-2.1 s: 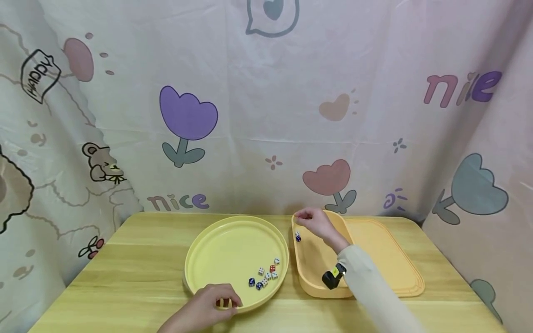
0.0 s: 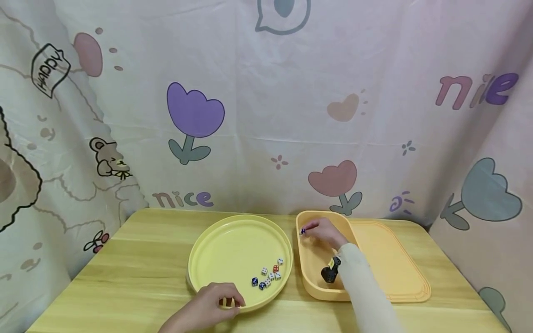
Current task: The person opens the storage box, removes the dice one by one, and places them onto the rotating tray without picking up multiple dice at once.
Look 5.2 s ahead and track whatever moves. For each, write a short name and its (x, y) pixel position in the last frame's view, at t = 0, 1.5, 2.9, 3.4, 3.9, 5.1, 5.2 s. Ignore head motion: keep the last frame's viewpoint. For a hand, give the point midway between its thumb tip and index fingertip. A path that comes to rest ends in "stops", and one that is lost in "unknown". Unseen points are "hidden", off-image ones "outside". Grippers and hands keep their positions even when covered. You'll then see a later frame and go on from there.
blue die with white pips: (303, 231) (281, 245) (247, 255) stops
right hand: (299, 235) (273, 250) (271, 253) (271, 253) (270, 236) (299, 229) (298, 231)

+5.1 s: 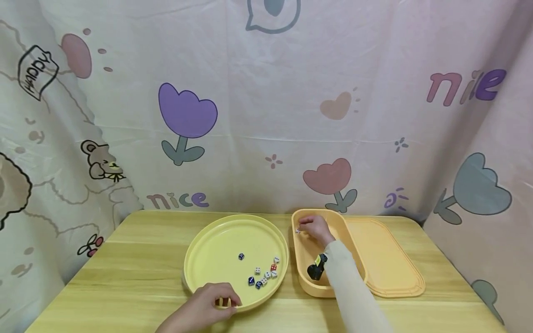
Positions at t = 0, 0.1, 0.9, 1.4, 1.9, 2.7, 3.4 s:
white die: (297, 230) (297, 230) (298, 231) (299, 232) (304, 227) (291, 230) (269, 245)
right hand: (295, 228) (294, 230) (293, 236) (295, 237) (300, 231) (287, 235) (264, 251)

